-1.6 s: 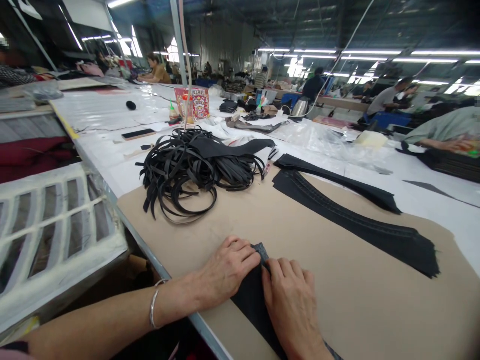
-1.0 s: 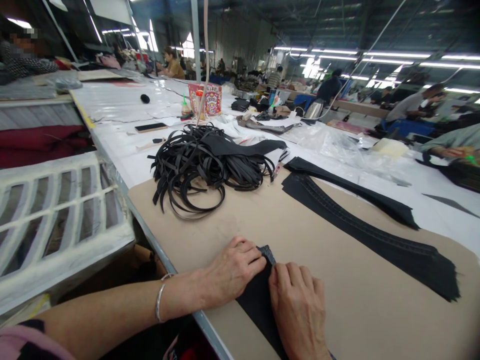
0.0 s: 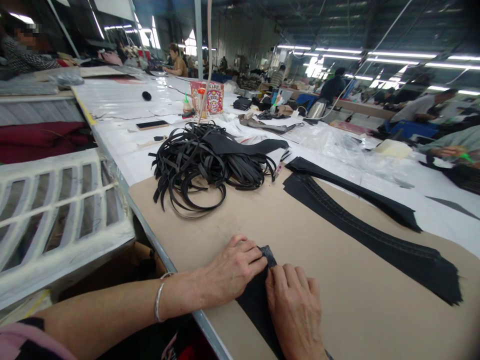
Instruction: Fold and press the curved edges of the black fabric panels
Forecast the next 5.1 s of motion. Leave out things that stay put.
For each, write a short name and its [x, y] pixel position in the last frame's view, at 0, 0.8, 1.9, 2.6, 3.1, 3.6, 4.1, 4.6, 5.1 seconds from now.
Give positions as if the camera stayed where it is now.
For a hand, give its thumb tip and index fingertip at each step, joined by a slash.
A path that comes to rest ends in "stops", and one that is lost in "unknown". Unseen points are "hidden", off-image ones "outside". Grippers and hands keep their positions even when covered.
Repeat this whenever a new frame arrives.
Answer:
curved black fabric panel: [263, 314] [265, 317] [283, 346] [274, 349] [264, 336] [260, 328] stops
left hand: [257, 268]/[266, 265] [255, 267]/[271, 265] [266, 256]/[278, 263] [265, 261]/[270, 269] [261, 248]/[270, 269] [247, 260]/[265, 272] [245, 262]/[267, 272] [243, 264]/[261, 270] [243, 265]/[261, 270]
right hand: [274, 272]/[272, 282] [283, 289]/[268, 271] [280, 277]/[278, 271] [279, 285]/[271, 280] [277, 296]/[266, 277] [279, 297]/[268, 268] [276, 292]/[267, 259] [278, 288]/[267, 254] [276, 286]/[263, 256]

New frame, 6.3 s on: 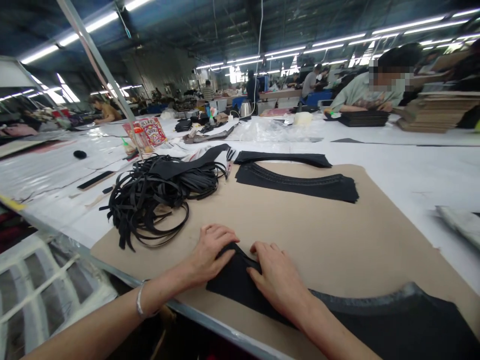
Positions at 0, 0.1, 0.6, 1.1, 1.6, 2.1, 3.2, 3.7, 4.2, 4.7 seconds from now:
curved black fabric panel: [315, 312] [316, 316] [324, 318] [329, 318] [337, 320] [342, 320] [322, 323] [325, 329] [291, 319] [304, 335]
left hand: [229, 250]/[240, 246] [238, 256]/[250, 251] [241, 255]/[255, 263] [244, 259]/[255, 266] [242, 263]/[261, 263] [242, 270]/[264, 271] [261, 291]/[285, 288] [276, 302]/[299, 297] [255, 277]/[274, 275] [271, 294]/[287, 291]
right hand: [255, 266]/[252, 256] [257, 266]/[255, 259] [262, 270]/[256, 266] [268, 271]/[261, 269] [276, 279]/[270, 280] [283, 283]/[276, 289] [309, 299]/[302, 307] [321, 309]/[316, 317] [281, 291]/[277, 292] [293, 303]/[292, 302]

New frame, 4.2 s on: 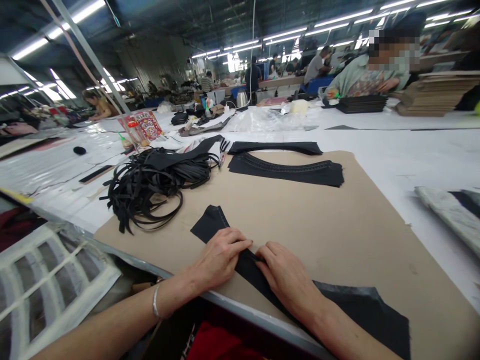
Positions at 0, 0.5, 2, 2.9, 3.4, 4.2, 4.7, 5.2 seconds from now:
curved black fabric panel: [266, 283] [275, 294] [282, 296] [288, 306] [286, 303] [274, 315] [278, 320] [274, 319]
left hand: [237, 251]/[255, 249] [250, 264]/[264, 262] [252, 264]/[267, 270] [274, 281]/[277, 288] [275, 311]/[275, 320] [274, 297]/[271, 284] [274, 296]/[267, 287] [278, 296]/[276, 292]
right hand: [260, 262]/[257, 263] [269, 271]/[268, 270] [291, 281]/[279, 278] [299, 290]/[279, 274] [293, 295]/[280, 273] [278, 302]/[281, 282] [290, 297]/[283, 298] [289, 297]/[277, 304]

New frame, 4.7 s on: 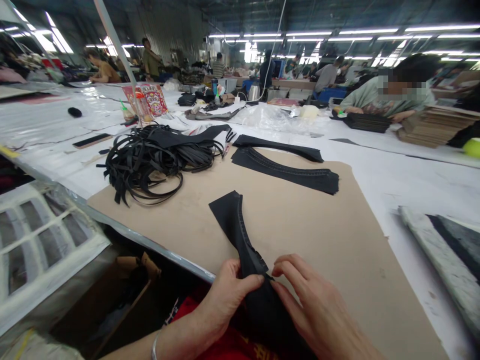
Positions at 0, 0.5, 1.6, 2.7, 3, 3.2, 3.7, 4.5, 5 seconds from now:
curved black fabric panel: [265, 298] [262, 296] [264, 294] [281, 277] [279, 274] [281, 277] [284, 278] [284, 277] [289, 283]
left hand: [265, 277]/[257, 270] [268, 278]/[266, 275] [270, 274]/[267, 269] [234, 222]/[244, 223] [265, 246]/[272, 243] [269, 251]/[278, 256] [269, 250]/[281, 260] [275, 258]/[285, 264] [271, 265]/[290, 265]
right hand: [279, 280]/[272, 280] [279, 280]/[266, 285] [280, 266]/[273, 264] [295, 276]/[291, 271] [288, 267]/[282, 263] [293, 270]/[285, 264] [296, 269]/[287, 265] [296, 269]/[288, 273] [303, 275]/[295, 279]

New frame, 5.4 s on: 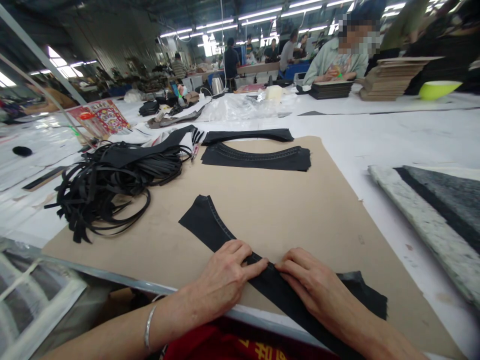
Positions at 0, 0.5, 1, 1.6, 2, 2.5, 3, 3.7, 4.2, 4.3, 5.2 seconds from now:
curved black fabric panel: [270, 283] [272, 285] [263, 286] [254, 283] [244, 271] [242, 269] [241, 267] [242, 266] [241, 265] [240, 263] [246, 269]
left hand: [250, 271]/[270, 263] [261, 283]/[275, 265] [253, 287]/[267, 268] [225, 261]/[245, 250] [231, 250]/[246, 235] [256, 268]/[268, 268] [259, 270]/[279, 278] [272, 277]/[288, 287] [277, 288]/[290, 288] [279, 293]/[291, 289] [302, 299]/[319, 303]
right hand: [285, 273]/[276, 278] [288, 275]/[278, 280] [282, 280]/[276, 283] [271, 274]/[269, 282] [258, 262]/[254, 258] [276, 277]/[275, 275] [290, 284]/[285, 284] [304, 289]/[295, 296] [318, 297]/[307, 301] [320, 297]/[309, 303] [330, 300]/[327, 306]

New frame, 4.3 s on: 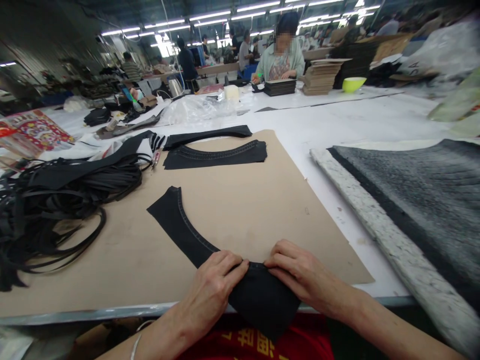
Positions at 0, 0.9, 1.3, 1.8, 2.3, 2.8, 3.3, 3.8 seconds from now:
curved black fabric panel: [204, 258] [210, 262] [209, 262] [210, 264] [208, 263] [209, 264] [214, 266] [208, 263]
left hand: [241, 274]/[252, 268] [261, 273]/[275, 273] [268, 284]/[277, 269] [268, 288]/[279, 270] [268, 288]/[284, 267] [269, 287]/[290, 265] [279, 291]/[292, 263] [253, 281]/[265, 267]
right hand: [273, 267]/[266, 275] [282, 267]/[280, 273] [286, 270]/[281, 276] [295, 275]/[285, 275] [311, 274]/[289, 266] [308, 275]/[298, 266] [306, 277]/[298, 271] [300, 284]/[275, 268]

